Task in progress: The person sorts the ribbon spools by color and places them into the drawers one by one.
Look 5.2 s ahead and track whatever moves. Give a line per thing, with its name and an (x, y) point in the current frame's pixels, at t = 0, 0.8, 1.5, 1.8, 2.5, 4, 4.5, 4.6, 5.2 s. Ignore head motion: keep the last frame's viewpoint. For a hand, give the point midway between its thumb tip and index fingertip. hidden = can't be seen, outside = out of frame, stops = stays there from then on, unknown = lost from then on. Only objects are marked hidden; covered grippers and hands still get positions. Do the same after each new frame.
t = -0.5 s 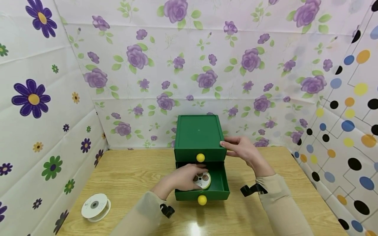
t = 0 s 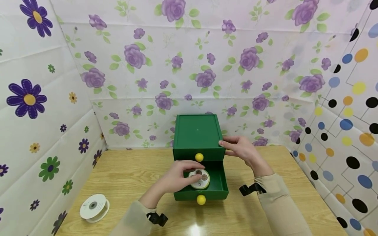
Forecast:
left hand: (201, 171) (185, 203) (190, 212) (193, 211) (197, 204) (201, 198) (199, 194) (199, 193) (199, 188)

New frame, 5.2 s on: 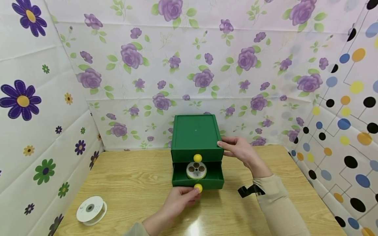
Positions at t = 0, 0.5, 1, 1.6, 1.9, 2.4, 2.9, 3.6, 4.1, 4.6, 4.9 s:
green drawer with yellow knob: (198, 179) (198, 176) (197, 173) (197, 169) stops
left hand: (197, 188) (197, 182) (197, 176) (196, 172) (196, 171) (196, 170) (196, 169) (195, 173) (190, 181) (193, 181) (195, 180)

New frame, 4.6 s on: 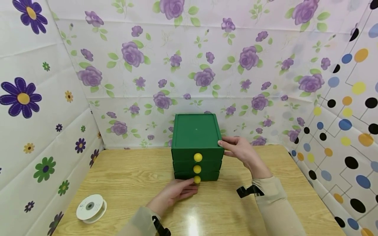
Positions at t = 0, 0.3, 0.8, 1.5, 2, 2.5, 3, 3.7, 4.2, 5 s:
green drawer with yellow knob: (197, 176) (197, 176) (197, 176) (197, 176) (197, 178) (197, 178) (197, 181) (197, 185) (197, 187) (198, 189)
left hand: (193, 180) (196, 179) (196, 179) (196, 179) (196, 181) (196, 183) (196, 188) (197, 197) (197, 199) (197, 204)

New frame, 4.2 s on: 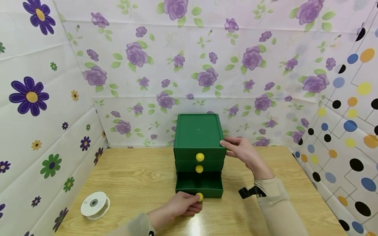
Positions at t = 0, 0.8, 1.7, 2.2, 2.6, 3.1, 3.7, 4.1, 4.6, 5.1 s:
left hand: (198, 199) (199, 203) (199, 206) (199, 206) (199, 208) (193, 214) (149, 185) (117, 184) (108, 196) (106, 198)

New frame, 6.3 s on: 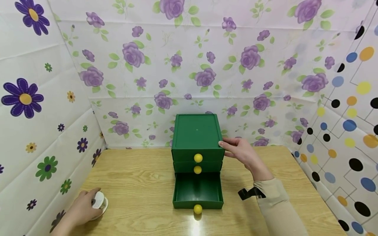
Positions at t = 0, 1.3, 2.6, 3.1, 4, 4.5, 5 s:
white ribbon spool: (96, 204) (156, 190) (191, 187) (195, 189) stops
left hand: (103, 197) (160, 185) (193, 184) (198, 187) stops

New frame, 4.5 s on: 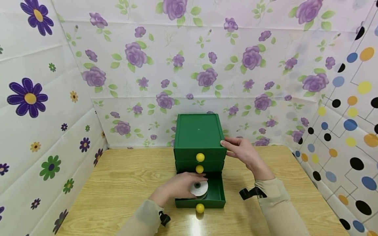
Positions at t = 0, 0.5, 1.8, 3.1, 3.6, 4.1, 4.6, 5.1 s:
green drawer with yellow knob: (200, 191) (200, 191) (200, 191) (200, 191) (200, 192) (201, 189) (201, 187) (200, 182)
left hand: (200, 187) (201, 185) (192, 217) (198, 213) (198, 209) (199, 205) (200, 201) (199, 189)

